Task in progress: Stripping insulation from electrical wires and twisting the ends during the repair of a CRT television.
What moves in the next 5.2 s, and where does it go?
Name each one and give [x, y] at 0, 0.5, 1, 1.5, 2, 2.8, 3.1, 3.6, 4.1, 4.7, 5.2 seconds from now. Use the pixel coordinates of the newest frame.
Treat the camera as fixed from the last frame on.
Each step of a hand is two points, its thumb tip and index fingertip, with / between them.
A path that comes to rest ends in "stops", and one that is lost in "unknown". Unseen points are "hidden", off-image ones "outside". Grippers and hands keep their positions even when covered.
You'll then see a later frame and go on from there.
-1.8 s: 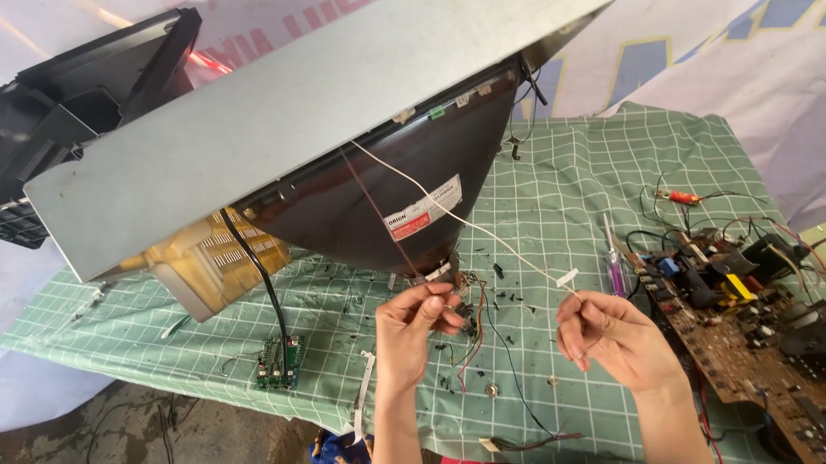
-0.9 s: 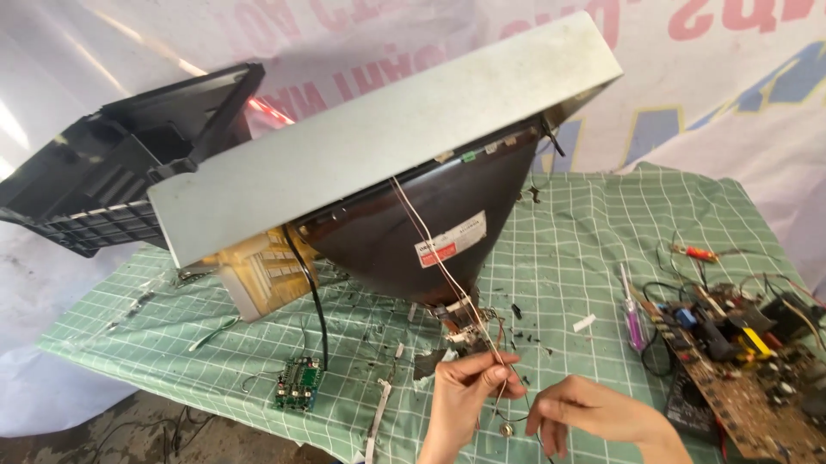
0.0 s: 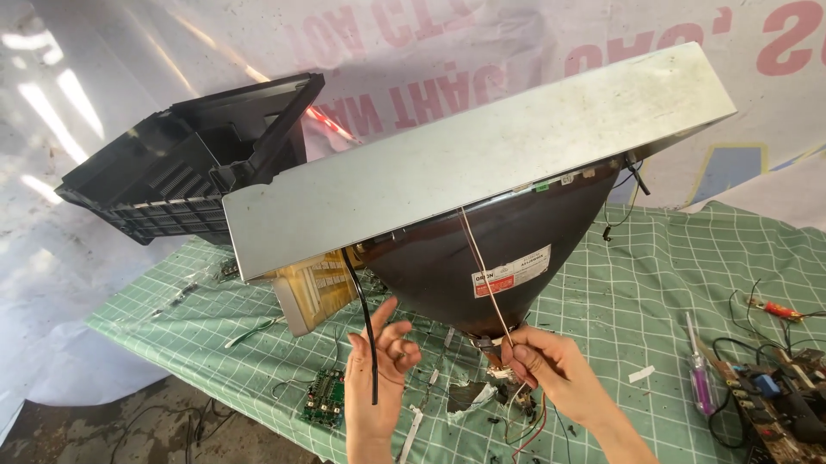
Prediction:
white and brown wire pair: [490, 290] [493, 292] [495, 290] [494, 294] [493, 296] [490, 296] [483, 295] [488, 302] [452, 313] [479, 311] [499, 318]
thick black cable: [366, 320] [380, 311] [384, 310] [395, 300] [391, 298] [354, 309] [358, 303] [375, 308] stops
left hand: [356, 336]/[394, 304] [397, 333]/[390, 306] [407, 336]/[405, 312] [433, 334]/[425, 321] [414, 339]/[402, 321] [362, 372]/[371, 344] [382, 359]/[347, 333] [478, 291]/[495, 268] [451, 304]/[443, 294] [490, 323]/[502, 322] [535, 363]/[541, 351]
right hand: [513, 347]/[506, 367] [518, 344]/[513, 366] [517, 342]/[512, 362] [517, 346]/[508, 363] [517, 349]/[509, 367] [521, 347]/[511, 366] [532, 358]/[505, 358] [516, 378]/[515, 396] [497, 376]/[500, 399] [522, 402]/[520, 427] [565, 445]/[556, 460]

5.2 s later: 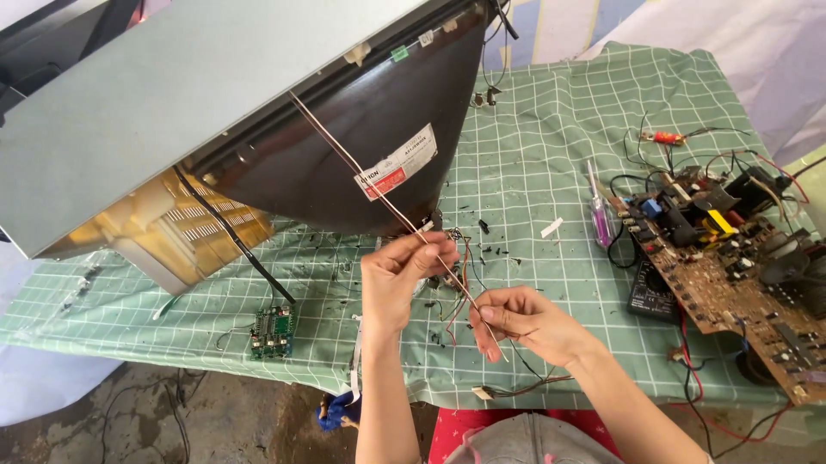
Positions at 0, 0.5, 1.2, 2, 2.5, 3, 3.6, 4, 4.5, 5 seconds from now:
white and brown wire pair: [398, 214] [397, 203] [388, 218] [374, 208] [373, 212] [364, 214] [352, 216] [350, 212] stops
large brown circuit board: [729, 258] [729, 258] [729, 258] [729, 258] [729, 258] [729, 258] [747, 267] [743, 266] [744, 261] [752, 196]
left hand: [438, 247]/[444, 235] [507, 297]/[522, 289] [519, 317]/[522, 319] [486, 278]/[495, 290] [503, 279]/[497, 294] [487, 265]/[486, 269] [479, 256]/[480, 259] stops
right hand: [478, 312]/[472, 326] [523, 321]/[509, 322] [553, 358]/[535, 340] [582, 342]/[570, 330] [613, 337]/[603, 318] outside [825, 309]/outside outside outside outside

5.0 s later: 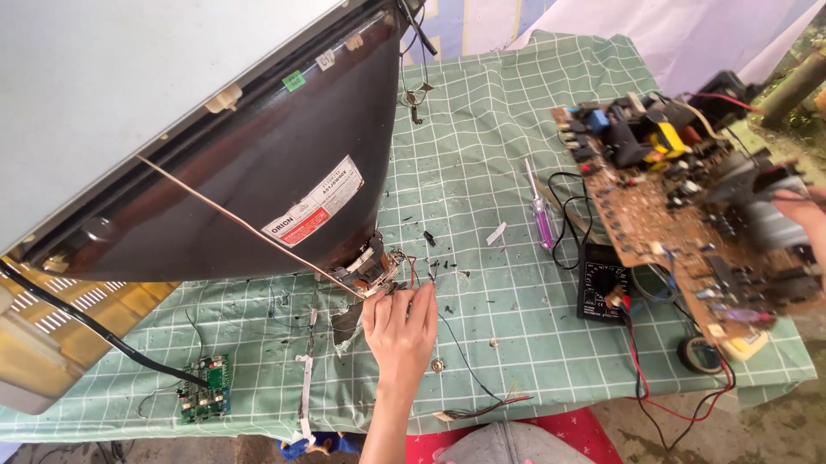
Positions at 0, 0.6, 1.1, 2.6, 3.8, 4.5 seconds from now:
white and brown wire pair: [281, 249] [312, 254] [309, 253] [308, 270] stops
large brown circuit board: [684, 200] [506, 174] [501, 159] [500, 189] stops
grey-handled scissors: hidden [636, 242] [636, 242] [642, 245] [508, 397] [510, 392]
left hand: [429, 283]/[431, 289] [429, 292]/[427, 294] [442, 287]/[441, 294] [471, 346]/[471, 342] stops
right hand: [771, 192]/[787, 180] [555, 148]/[560, 154] [536, 145]/[546, 156] [654, 274]/[677, 249] [531, 447]/[498, 397] [518, 438]/[521, 400]

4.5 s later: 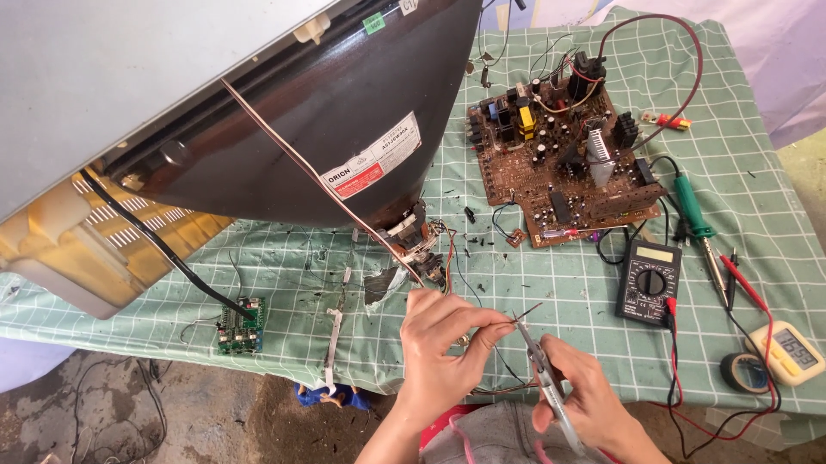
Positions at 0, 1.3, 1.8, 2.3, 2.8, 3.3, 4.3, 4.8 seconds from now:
white and brown wire pair: [359, 222] [368, 237] [380, 242] [373, 217] [361, 237] [361, 225] [351, 221] [354, 211]
grey-handled scissors: [545, 374] [575, 321] [491, 352] [472, 290] [462, 306] [471, 311] [468, 308] [495, 284]
left hand: [512, 321]/[506, 323] [532, 376]/[527, 386] [478, 352]/[467, 365] [309, 266]/[327, 246] [251, 160]/[255, 116] [314, 173]/[322, 142] [397, 292]/[403, 279] [426, 309]/[420, 311]
right hand: [540, 422]/[546, 387] [525, 351]/[517, 343] [451, 345]/[460, 320] [436, 314]/[451, 295] [421, 328]/[443, 307] [429, 327]/[449, 309] [438, 348]/[456, 334] [464, 339]/[480, 322]

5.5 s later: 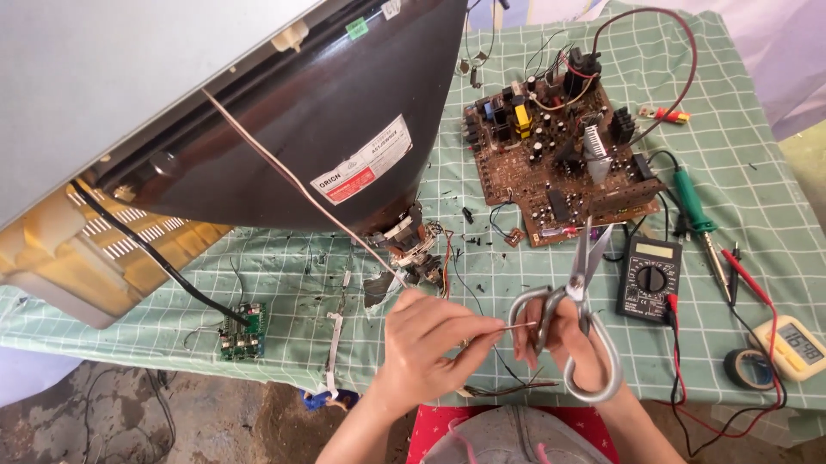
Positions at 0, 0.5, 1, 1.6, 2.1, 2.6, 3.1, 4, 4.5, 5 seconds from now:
white and brown wire pair: [355, 236] [349, 230] [345, 230] [342, 230] [348, 224] [342, 229] [343, 227] [345, 227] [336, 226] [351, 222]
grey-handled scissors: [574, 291] [540, 370] [529, 369] [527, 365] [527, 364] [529, 364] [529, 347] [522, 352] [515, 371] [525, 390]
left hand: [496, 326]/[498, 326] [482, 311]/[480, 309] [489, 317]/[483, 317] [488, 318]/[483, 316] [471, 320]/[472, 319] [493, 323]/[453, 331] [475, 330]/[439, 328] [467, 339]/[418, 330] [462, 325]/[413, 335] [467, 335]/[417, 331]
right hand: [567, 325]/[533, 333] [533, 403]/[523, 379] [515, 408]/[527, 381] [509, 401]/[532, 378] [510, 404]/[533, 380] [516, 406]/[533, 384] [495, 382]/[534, 347] [490, 394]/[544, 355] [540, 417]/[521, 408] [578, 409]/[514, 407]

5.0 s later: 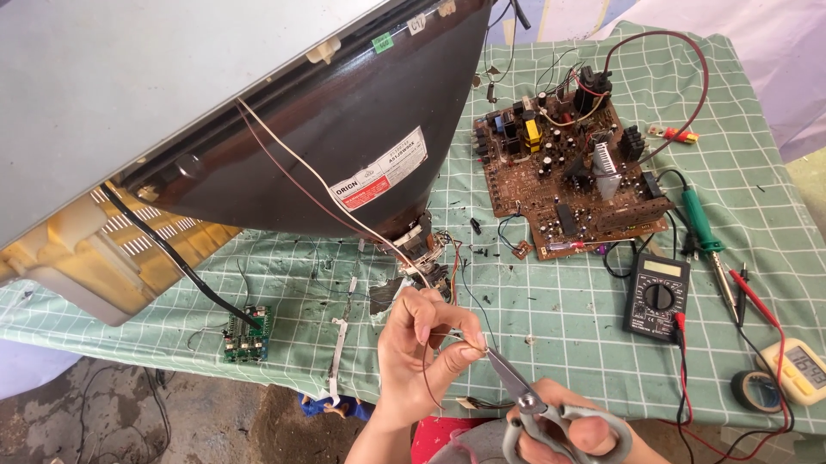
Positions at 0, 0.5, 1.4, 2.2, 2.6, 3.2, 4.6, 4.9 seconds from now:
white and brown wire pair: [364, 228] [366, 229] [331, 236] [298, 250] [294, 252] [290, 255] [359, 235] [358, 236]
grey-handled scissors: [530, 403] [518, 407] [527, 385] [531, 358] [528, 358] [526, 355] [516, 403] [511, 403]
left hand: [475, 345]/[425, 340] [471, 347]/[423, 338] [473, 334]/[425, 352] [465, 330]/[429, 361] [464, 329]/[433, 361] [466, 329]/[434, 361] [465, 353]/[425, 347] [464, 351]/[423, 345]
right hand: [584, 425]/[518, 420] outside/[503, 422] [520, 429]/[541, 385] [492, 394]/[550, 374] [493, 393]/[549, 375] [500, 390]/[540, 368] [506, 450]/[534, 399] [539, 447]/[518, 432]

